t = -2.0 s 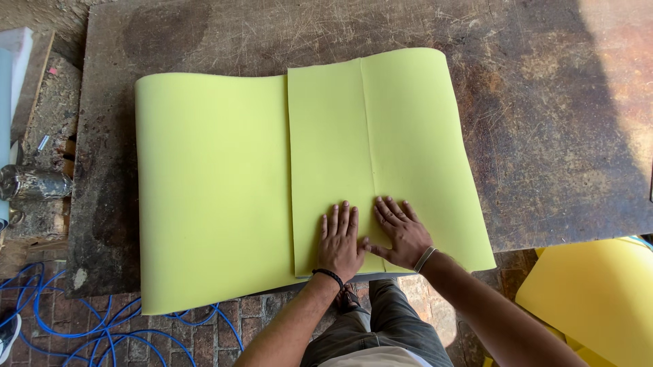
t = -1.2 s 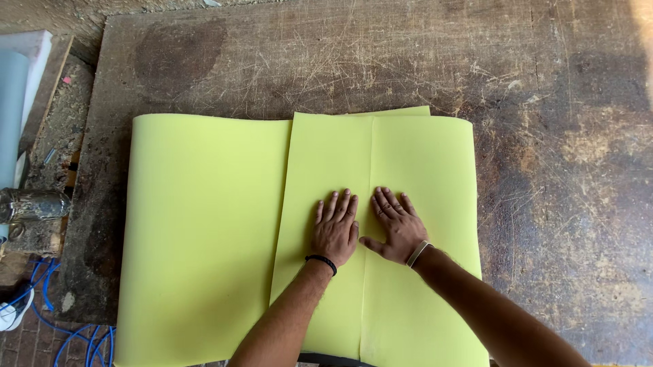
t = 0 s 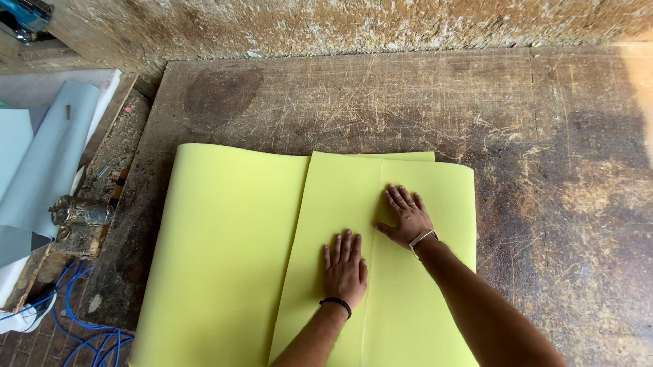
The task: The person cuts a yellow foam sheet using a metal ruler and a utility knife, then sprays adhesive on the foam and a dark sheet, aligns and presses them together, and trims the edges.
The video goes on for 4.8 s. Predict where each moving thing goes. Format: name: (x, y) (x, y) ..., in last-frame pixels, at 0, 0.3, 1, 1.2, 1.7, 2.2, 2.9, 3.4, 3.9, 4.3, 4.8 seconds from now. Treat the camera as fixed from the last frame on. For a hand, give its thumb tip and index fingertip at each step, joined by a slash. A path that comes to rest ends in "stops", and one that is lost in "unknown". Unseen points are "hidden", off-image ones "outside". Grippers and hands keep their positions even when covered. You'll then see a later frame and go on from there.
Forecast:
long yellow foam sheet with dark backing: (311, 260) (311, 260) (311, 260) (311, 260) (311, 260) (313, 268) (321, 265) (297, 245) (340, 142) (340, 185) (377, 234)
left hand: (363, 262)/(357, 236) (341, 289)/(341, 261) (317, 315)/(318, 286) (321, 314)/(321, 284) (317, 328)/(303, 304) (266, 349)/(291, 335) (361, 328)/(359, 301) (226, 286)/(233, 249) outside (187, 276)/(193, 254) (224, 291)/(222, 283)
right hand: (375, 226)/(388, 191) (394, 275)/(404, 246) outside/(449, 353) outside/(450, 351) outside/(468, 362) outside/(455, 351) outside/(468, 366) (347, 339)/(373, 328) unknown

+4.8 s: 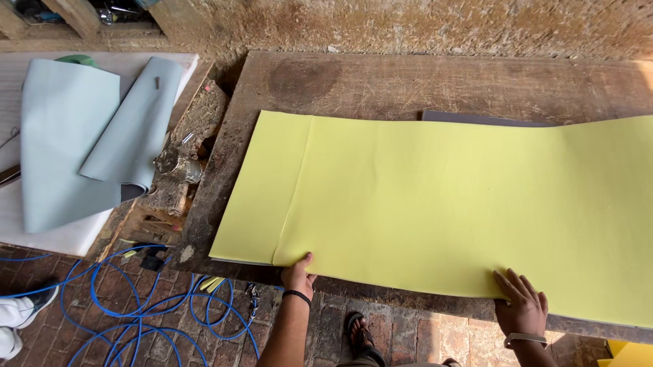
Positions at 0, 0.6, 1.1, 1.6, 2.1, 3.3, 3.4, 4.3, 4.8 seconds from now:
long yellow foam sheet with dark backing: (454, 209) (457, 217) (449, 209) (433, 217) (428, 194) (490, 207) (486, 207) (543, 205) (543, 205)
left hand: (309, 256)/(303, 251) (350, 245)/(332, 232) (495, 280)/(462, 250) (495, 271)/(469, 254) (471, 231)/(458, 216) (382, 233)/(375, 234) (385, 237)/(372, 232) (535, 281)/(524, 248) outside
right hand: (494, 294)/(496, 274) (505, 315)/(514, 299) outside outside (554, 294)/(541, 276) outside outside outside outside

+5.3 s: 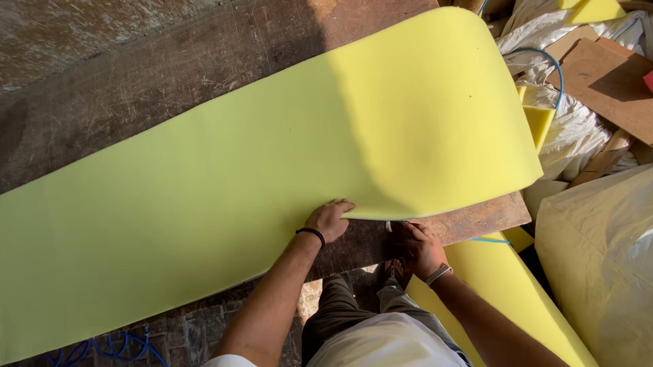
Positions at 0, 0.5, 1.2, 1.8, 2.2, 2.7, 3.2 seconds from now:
long yellow foam sheet with dark backing: (270, 178) (266, 179) (282, 176) (243, 189) stops
metal ruler: (389, 225) (410, 231) (439, 239) (548, 263) (539, 174) (240, 181) (125, 232)
left hand: (339, 222)/(349, 205) (336, 218)/(348, 204) (345, 228)/(356, 212) (357, 252)/(363, 218) (329, 268)/(327, 244) (203, 330)/(195, 318) outside
right hand: (403, 251)/(393, 233) (398, 232)/(402, 214) (447, 264)/(450, 255) (573, 316)/(571, 312) (495, 218)/(500, 215) (262, 243)/(262, 236) (151, 287)/(150, 281)

